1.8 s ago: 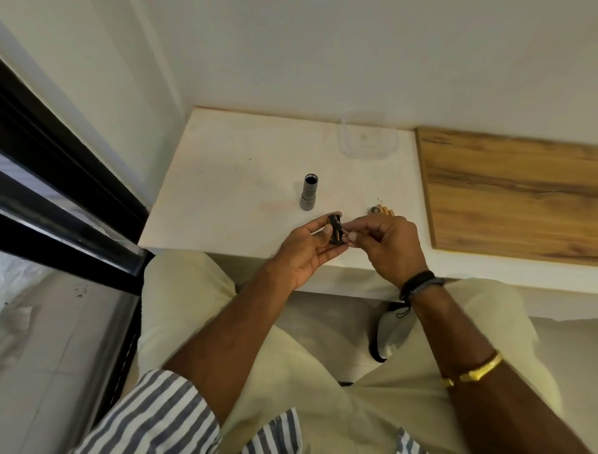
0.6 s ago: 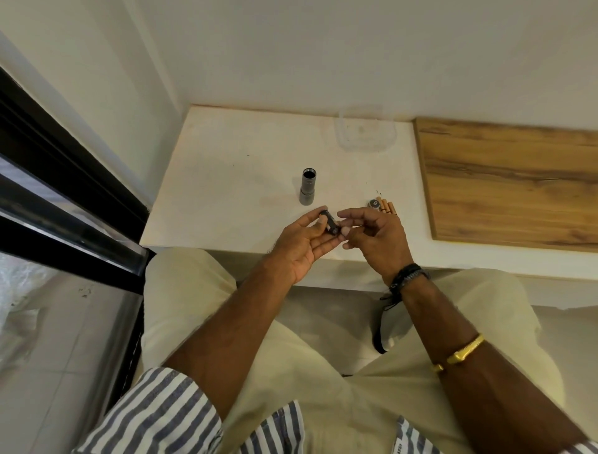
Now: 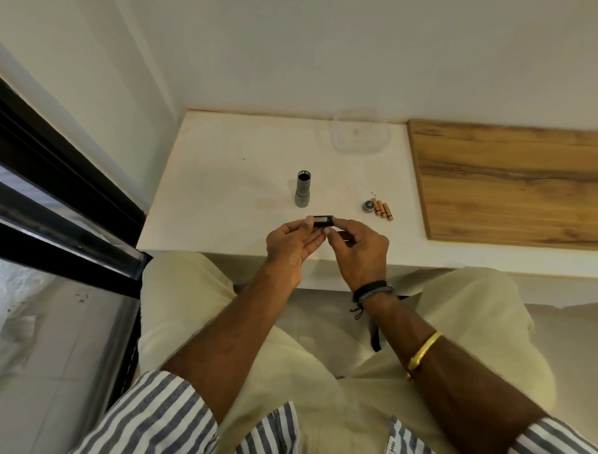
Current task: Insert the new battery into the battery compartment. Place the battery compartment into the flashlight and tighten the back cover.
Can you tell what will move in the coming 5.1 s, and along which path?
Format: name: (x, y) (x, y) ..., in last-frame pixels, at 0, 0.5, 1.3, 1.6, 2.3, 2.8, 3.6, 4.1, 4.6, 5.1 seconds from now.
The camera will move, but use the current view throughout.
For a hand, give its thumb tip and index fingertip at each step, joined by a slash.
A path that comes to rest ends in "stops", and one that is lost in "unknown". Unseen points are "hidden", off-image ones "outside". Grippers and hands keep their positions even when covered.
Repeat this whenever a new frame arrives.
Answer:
silver flashlight body: (303, 189) (303, 189) (316, 204) (318, 215) (322, 215) (319, 216) (319, 218) (324, 224) stops
black battery holder: (322, 222) (336, 212) (356, 196) (346, 202) hidden hidden hidden hidden hidden hidden
round flashlight tail cap: (368, 206) (368, 206) (368, 206) (368, 206) (368, 206) (369, 206) (346, 212) (344, 221) (342, 221) (340, 225)
left hand: (313, 221)/(314, 224) (318, 210)/(321, 215) (321, 210)/(316, 205) (325, 220)/(320, 207) (325, 221)/(319, 208) (320, 223)/(317, 210) (320, 226)/(316, 211) (324, 230)/(322, 216) stops
right hand: (331, 226)/(335, 217) (349, 213)/(352, 210) (370, 197)/(373, 196) (361, 202)/(363, 199) (375, 201)/(372, 202) (369, 212)/(373, 198) (345, 222)/(343, 203) (339, 229)/(340, 214) (338, 228)/(341, 214) (336, 219)/(343, 227)

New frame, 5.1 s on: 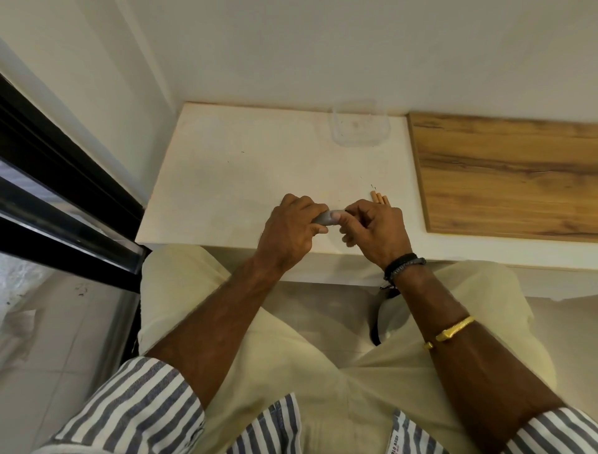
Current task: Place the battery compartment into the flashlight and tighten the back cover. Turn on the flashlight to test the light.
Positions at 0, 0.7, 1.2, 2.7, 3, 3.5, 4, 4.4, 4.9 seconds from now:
silver flashlight body: (322, 218) (328, 222) (328, 223) (326, 222) (327, 220) (326, 221) (339, 213) (366, 217) (365, 213)
round flashlight tail cap: (339, 217) (344, 221) (344, 222) (341, 219) (344, 215) (341, 218) (352, 202) (394, 212) (395, 206)
left hand: (322, 224)/(322, 212) (327, 227)/(327, 214) (328, 230)/(327, 215) (324, 225)/(325, 214) (325, 224)/(326, 213) (323, 223)/(324, 221) (330, 215)/(324, 202) (262, 183)/(300, 194) (255, 177)/(297, 190)
right hand: (335, 211)/(342, 220) (344, 200)/(347, 230) (344, 202)/(349, 234) (340, 212)/(345, 223) (337, 216)/(339, 210) (336, 215)/(344, 216) (348, 204)/(340, 205) (390, 206)/(381, 199) (392, 203)/(382, 202)

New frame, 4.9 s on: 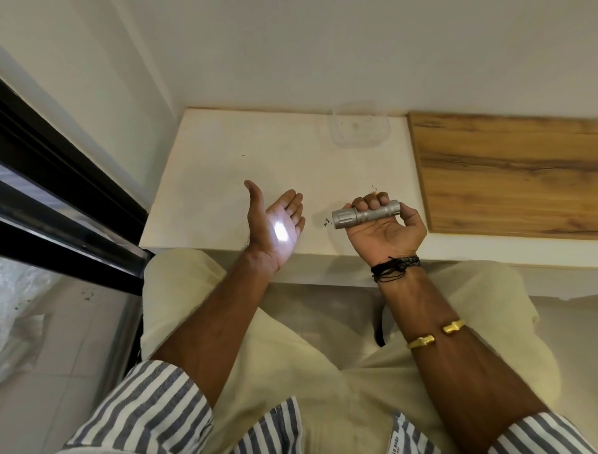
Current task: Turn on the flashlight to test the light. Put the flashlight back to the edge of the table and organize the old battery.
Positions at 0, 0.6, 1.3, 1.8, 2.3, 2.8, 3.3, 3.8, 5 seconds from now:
silver flashlight body: (365, 214) (366, 214) (362, 197) (374, 191) (373, 185) (378, 208) (374, 214) (360, 216) (304, 146)
round flashlight tail cap: (395, 207) (397, 208) (374, 189) (402, 183) (404, 191) (407, 199) (404, 208) (378, 202) (308, 130)
left hand: (256, 180)/(298, 193) (258, 183)/(298, 193) (251, 183)/(289, 192) (245, 183)/(283, 191) (246, 183)/(286, 192) (261, 184)/(303, 199) (259, 187)/(301, 199) (331, 227)/(324, 204) (296, 156)/(297, 146)
right hand: (393, 204)/(382, 203) (393, 205)/(384, 204) (351, 193)/(358, 182) (375, 182)/(382, 177) (380, 181)/(383, 173) (408, 189)/(393, 189) (401, 204)/(390, 201) (371, 191)/(369, 195) (304, 146)/(309, 133)

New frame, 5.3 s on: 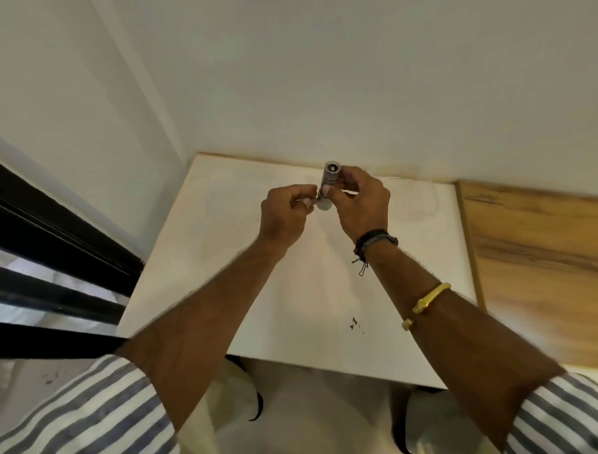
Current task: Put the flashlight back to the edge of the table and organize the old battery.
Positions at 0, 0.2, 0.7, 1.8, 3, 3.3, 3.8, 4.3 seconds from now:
silver flashlight body: (328, 185) (323, 171) (320, 159) (321, 153) stops
round flashlight tail cap: (333, 168) (327, 155) (323, 143) (324, 136) stops
pair of copper batteries: hidden hidden hidden hidden (420, 302) (411, 303) (412, 215) (393, 197)
single copper battery: hidden hidden hidden hidden (438, 300) (435, 302) (433, 209) (406, 194)
left hand: (304, 199)/(312, 189) (302, 187)/(310, 178) (305, 173)/(310, 164) (340, 217)/(342, 210) (416, 302)/(422, 289) (407, 306)/(403, 297) (412, 214)/(404, 213) (394, 195)/(387, 185)
right hand: (329, 188)/(334, 173) (323, 173)/(328, 160) (319, 160)/(326, 148) (378, 209)/(379, 200) (442, 306)/(441, 299) (440, 308)/(438, 298) (441, 215)/(435, 207) (420, 188)/(413, 184)

